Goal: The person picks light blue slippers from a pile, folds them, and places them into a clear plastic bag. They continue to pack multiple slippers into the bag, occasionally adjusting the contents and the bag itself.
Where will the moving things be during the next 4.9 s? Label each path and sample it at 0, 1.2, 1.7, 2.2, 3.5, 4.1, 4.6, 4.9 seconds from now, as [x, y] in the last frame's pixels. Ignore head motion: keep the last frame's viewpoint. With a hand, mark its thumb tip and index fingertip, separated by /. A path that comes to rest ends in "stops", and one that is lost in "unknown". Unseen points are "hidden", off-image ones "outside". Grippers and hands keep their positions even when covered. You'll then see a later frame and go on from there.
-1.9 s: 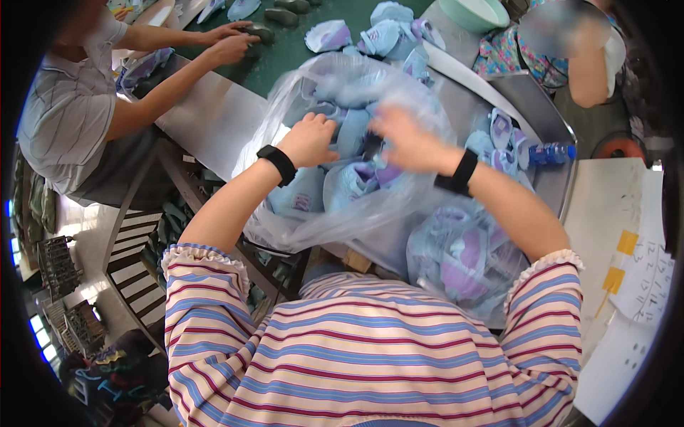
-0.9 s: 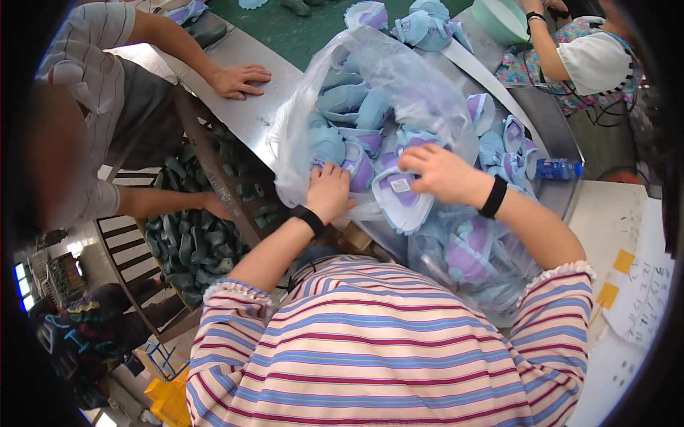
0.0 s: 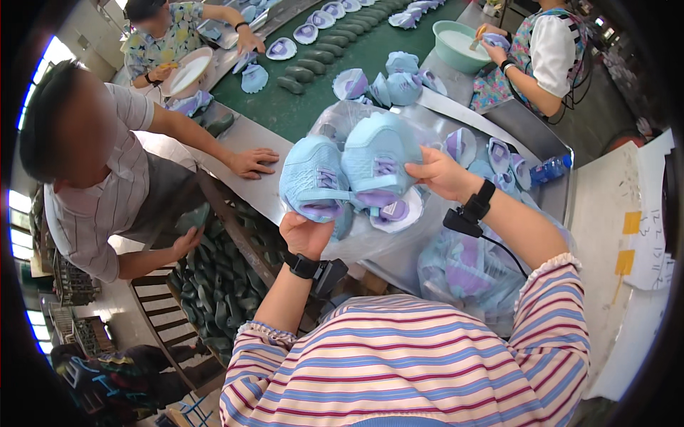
light blue slipper upper: [315, 178] [277, 50] stops
light blue slipper upper: [378, 160] [365, 95] stops
light blue slipper upper: hidden [309, 192] [328, 207] [334, 211] [332, 140] [335, 130] [333, 136] [354, 147]
bunch of light blue slipper uppers: hidden hidden [371, 200] [373, 202] [355, 170] [402, 148] [400, 148] [400, 168]
left hand: [301, 219]/[310, 176] [273, 71]/[275, 71] [328, 226]/[307, 187] [330, 220]/[311, 195] [325, 176]/[313, 150] [346, 160]/[344, 144] [321, 153]/[333, 147] [355, 162]/[360, 151]
right hand: [406, 162]/[394, 155] [425, 144]/[418, 141] [385, 222]/[374, 212] [379, 226]/[364, 211] [361, 173]/[369, 134] [413, 154]/[417, 141] [409, 149]/[407, 141] [410, 177]/[393, 134]

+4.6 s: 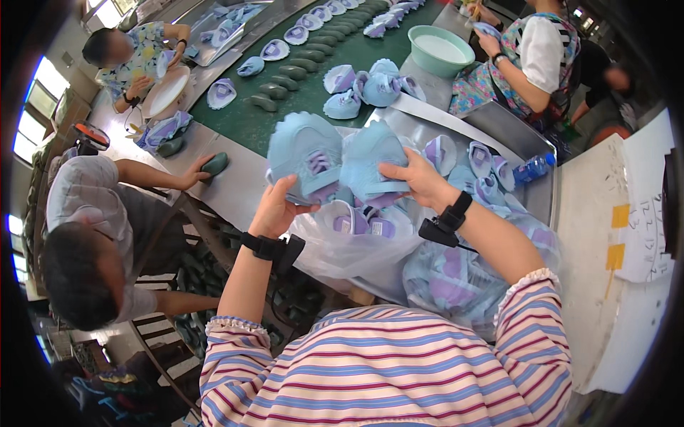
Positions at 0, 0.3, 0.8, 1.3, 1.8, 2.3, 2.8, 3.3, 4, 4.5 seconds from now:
light blue slipper upper: [305, 157] [326, 167] [289, 159] [342, 103] [351, 106] stops
bunch of light blue slipper uppers: [374, 163] [373, 185] [405, 160] [418, 135] [368, 167] [226, 66] [232, 88] stops
light blue slipper upper: hidden hidden hidden hidden hidden [335, 210] [339, 227] [325, 220] [295, 219] [394, 199]
left hand: [293, 176]/[306, 169] [327, 183]/[333, 171] [294, 175]/[295, 163] [327, 125]/[334, 94] [370, 175]/[357, 162] [228, 64]/[202, 75] [339, 270]/[343, 234] [342, 235]/[319, 219] [287, 251]/[298, 217] [337, 281]/[335, 255]
right hand: [381, 166]/[380, 157] [382, 195]/[363, 152] [435, 175]/[424, 146] [436, 137]/[428, 125] [377, 163]/[380, 146] [379, 197]/[370, 189] [389, 233]/[368, 222] [476, 273]/[456, 256] [322, 215]/[325, 207] [413, 206]/[401, 180]

